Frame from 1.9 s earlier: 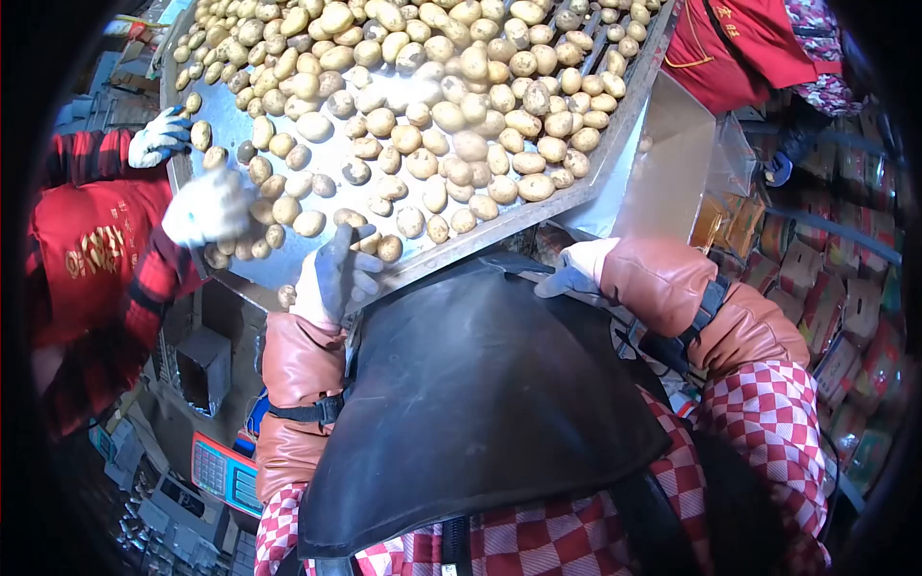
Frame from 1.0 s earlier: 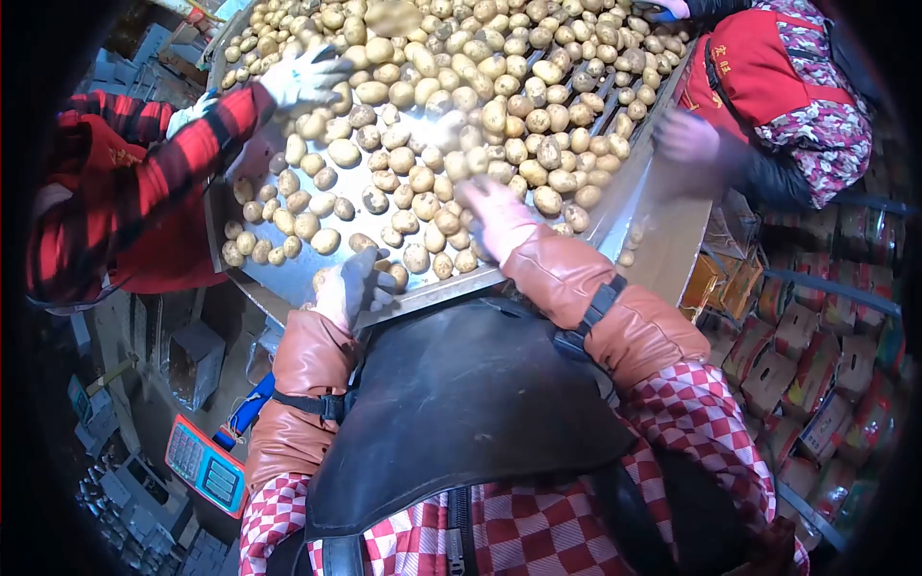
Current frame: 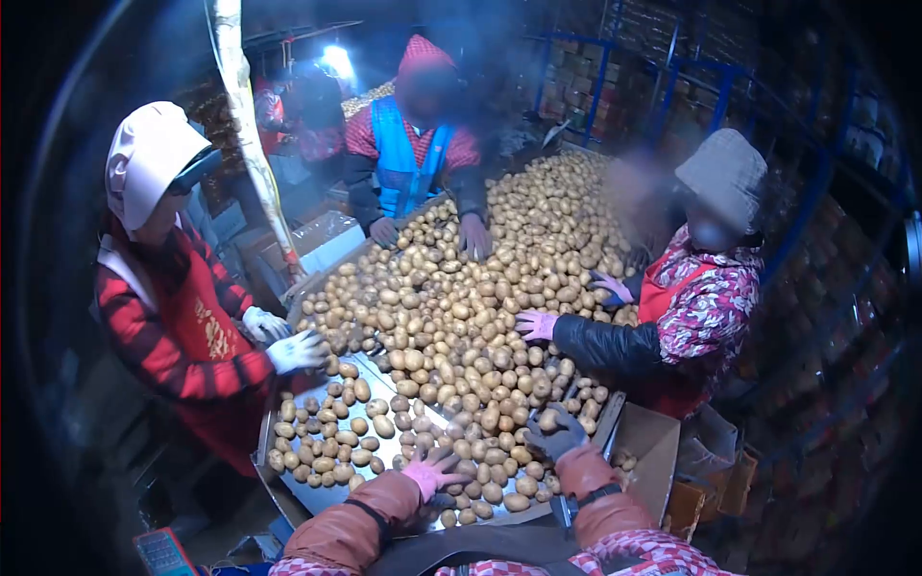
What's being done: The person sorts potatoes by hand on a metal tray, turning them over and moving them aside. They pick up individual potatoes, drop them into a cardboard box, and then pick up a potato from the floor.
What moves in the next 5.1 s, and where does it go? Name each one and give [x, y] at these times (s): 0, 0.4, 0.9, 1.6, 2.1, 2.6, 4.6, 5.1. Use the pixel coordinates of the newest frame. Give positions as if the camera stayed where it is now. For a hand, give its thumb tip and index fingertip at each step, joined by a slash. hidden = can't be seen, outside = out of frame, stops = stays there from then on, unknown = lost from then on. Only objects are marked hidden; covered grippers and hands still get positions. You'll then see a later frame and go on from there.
oval yellow potato: hidden hidden hidden hidden hidden hidden [454, 482] [610, 494]
small yellow potato: hidden hidden hidden hidden hidden hidden [441, 462] [621, 479]
left hand: [440, 493]/[472, 478] [382, 481]/[376, 456] [406, 518]/[407, 493] [398, 533]/[413, 515] [339, 492]/[340, 476] [379, 424]/[369, 413] [365, 462]/[367, 452] [401, 498]/[410, 472]
right hand: [558, 417]/[550, 405] [624, 446]/[621, 444] [479, 470]/[460, 449] [480, 421]/[486, 398] [436, 487]/[427, 479] [429, 449]/[425, 443] [450, 450]/[428, 450] [631, 479]/[619, 481]

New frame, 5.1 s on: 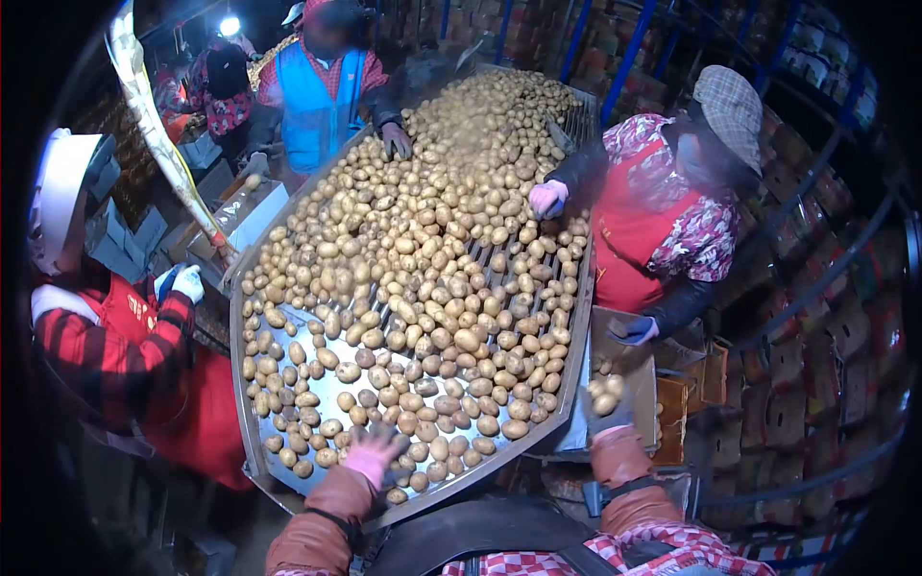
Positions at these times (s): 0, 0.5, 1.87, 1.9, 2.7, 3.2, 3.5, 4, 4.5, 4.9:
oval yellow potato: hidden hidden hidden hidden hidden [493, 513] [493, 513] [493, 513] [467, 518] [484, 513]
left hand: [403, 462]/[402, 432] [387, 468]/[371, 450] [400, 477]/[379, 463] [400, 476]/[379, 463] [410, 476]/[392, 453] [324, 478]/[315, 464] [326, 500]/[319, 486] [311, 484]/[302, 464] [340, 489]/[325, 469] [340, 499]/[326, 479]
right hand: [622, 385]/[610, 388] [531, 403]/[529, 383] [519, 410]/[517, 391] [519, 410]/[516, 390] [533, 519]/[528, 513] [497, 540]/[492, 535] [480, 532]/[476, 529] [489, 529]/[490, 526] [466, 529]/[468, 524] [456, 530]/[455, 525]

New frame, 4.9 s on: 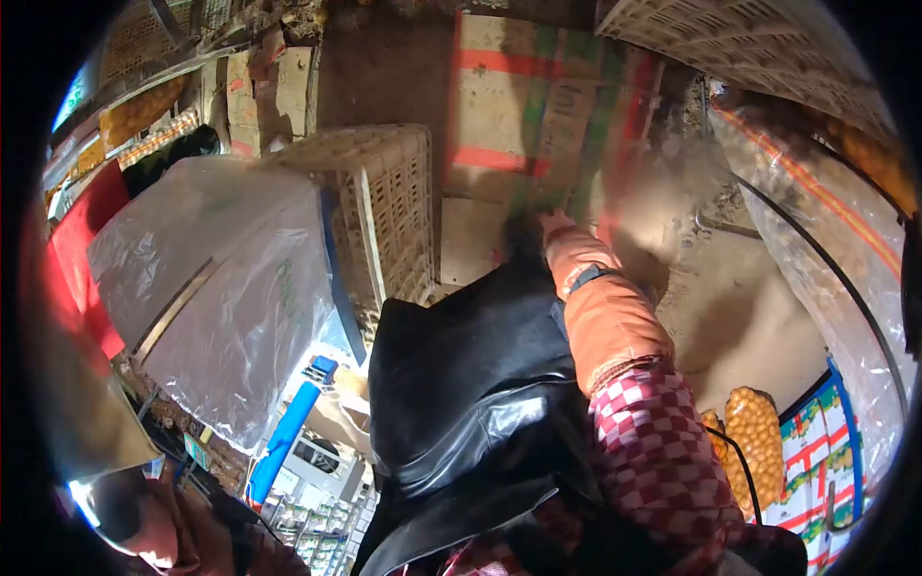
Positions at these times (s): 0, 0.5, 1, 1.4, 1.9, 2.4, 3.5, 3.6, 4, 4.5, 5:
oval yellow potato: [551, 239] [622, 396] hidden hidden hidden hidden hidden hidden hidden hidden hidden
plastic-lined cardboard box: [209, 295] [209, 295] [209, 295] [209, 295] [209, 295] [209, 295] [202, 387] [202, 384] [101, 456] stops
right hand: [533, 227]/[533, 213] [676, 243]/[610, 216] unknown

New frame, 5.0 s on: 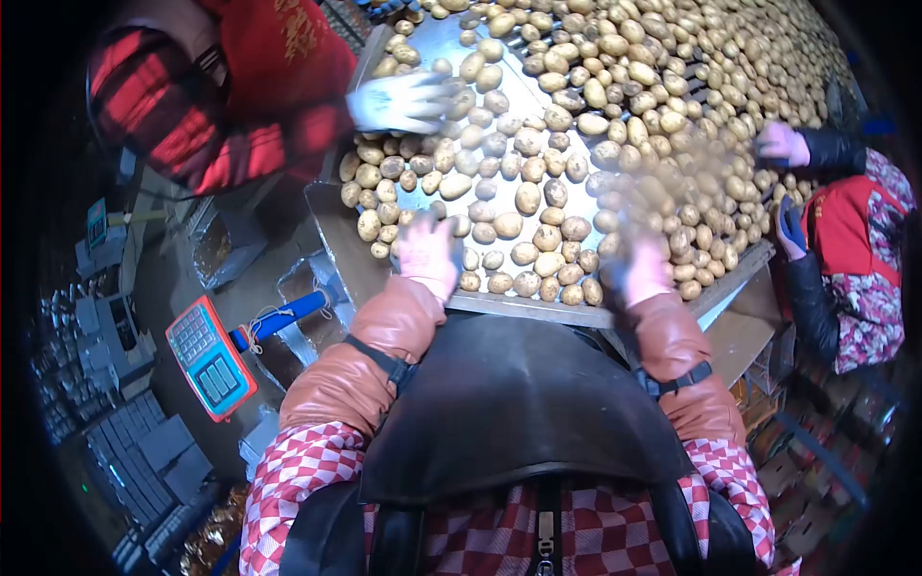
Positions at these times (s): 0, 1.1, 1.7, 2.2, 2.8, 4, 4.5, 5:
long yellow potato: hidden hidden hidden hidden hidden [544, 228] [548, 214] [556, 189]
left hand: [466, 250]/[472, 222] [434, 212]/[431, 191] [460, 224]/[454, 186] [466, 149]/[469, 121] [525, 184]/[519, 166] [380, 177]/[357, 162] [353, 167]/[356, 163] [367, 186]/[365, 188]
right hand: [610, 258]/[623, 227] [602, 280]/[609, 291] [564, 260]/[559, 250] [573, 261]/[589, 259] [564, 178]/[545, 175] [558, 178]/[530, 192] [545, 185]/[531, 182] [558, 172]/[544, 151]

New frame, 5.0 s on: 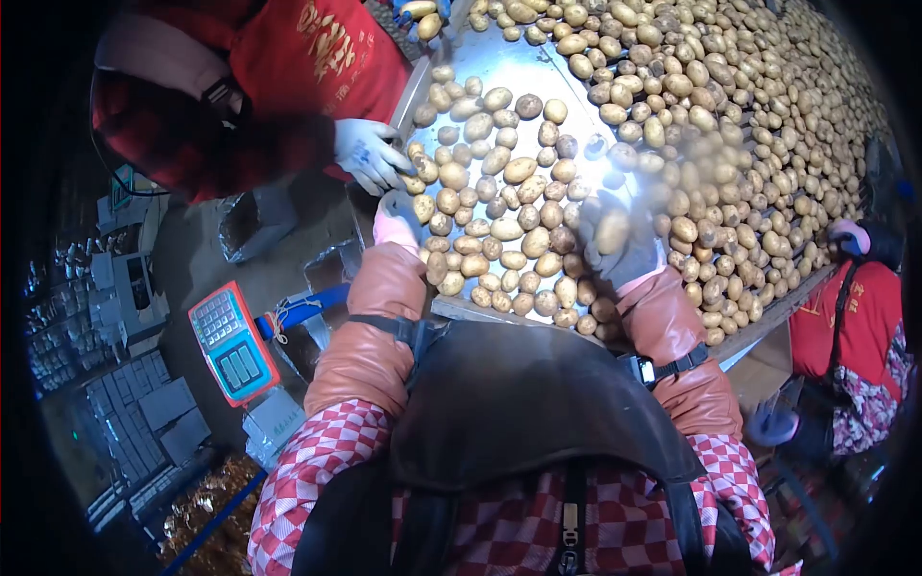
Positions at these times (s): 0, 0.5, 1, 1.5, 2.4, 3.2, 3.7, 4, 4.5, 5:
long yellow potato: [611, 232] [616, 232] [612, 220] [611, 246] [730, 392] hidden hidden hidden hidden hidden
oval yellow potato: hidden hidden [472, 107] [492, 113] [741, 372] hidden hidden hidden hidden hidden
left hand: [416, 192]/[412, 193] [490, 92]/[485, 83] [463, 112]/[449, 92] [514, 123]/[495, 111] [443, 212]/[427, 194] [410, 259]/[408, 236] [451, 227]/[450, 195] [465, 194]/[464, 160] [549, 214]/[550, 171] [544, 251]/[551, 209]
right hand: [617, 217]/[603, 189] [651, 208]/[612, 198] [626, 207]/[605, 196] [623, 199]/[591, 200] [734, 369]/[736, 357] [574, 199]/[572, 169] [631, 275]/[628, 265] [652, 290]/[660, 269] [644, 282]/[652, 259] [645, 287]/[651, 267]

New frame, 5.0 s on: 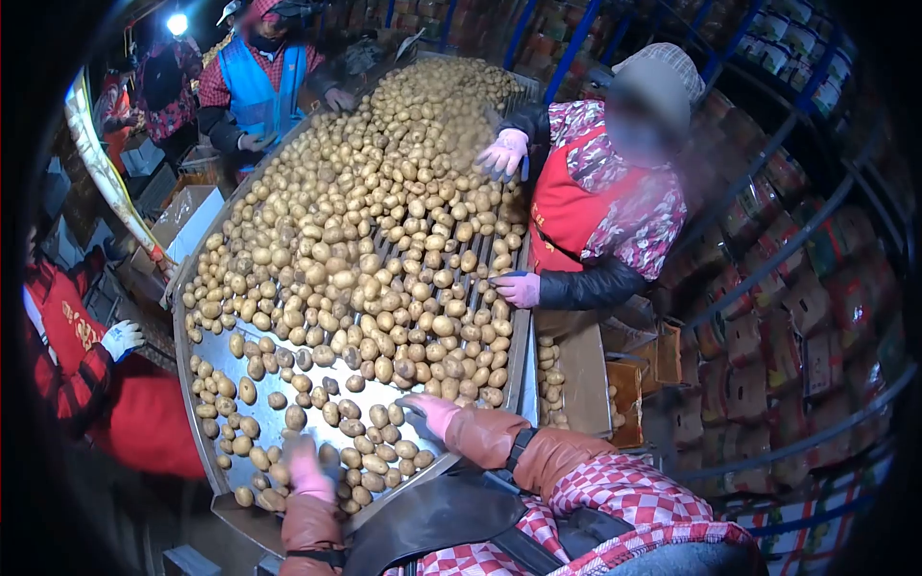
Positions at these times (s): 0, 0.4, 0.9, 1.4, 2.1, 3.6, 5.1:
left hand: [338, 459]/[317, 432] [331, 476]/[309, 447] [364, 466]/[345, 433] [385, 471]/[370, 431] [368, 441]/[339, 418] [325, 478]/[297, 456] [371, 472]/[348, 438]
right hand: [410, 415]/[402, 402] [423, 419]/[414, 402] [424, 416]/[416, 400] [455, 414]/[447, 398] [460, 407]/[452, 392] [410, 436]/[395, 422] [377, 454]/[355, 433]

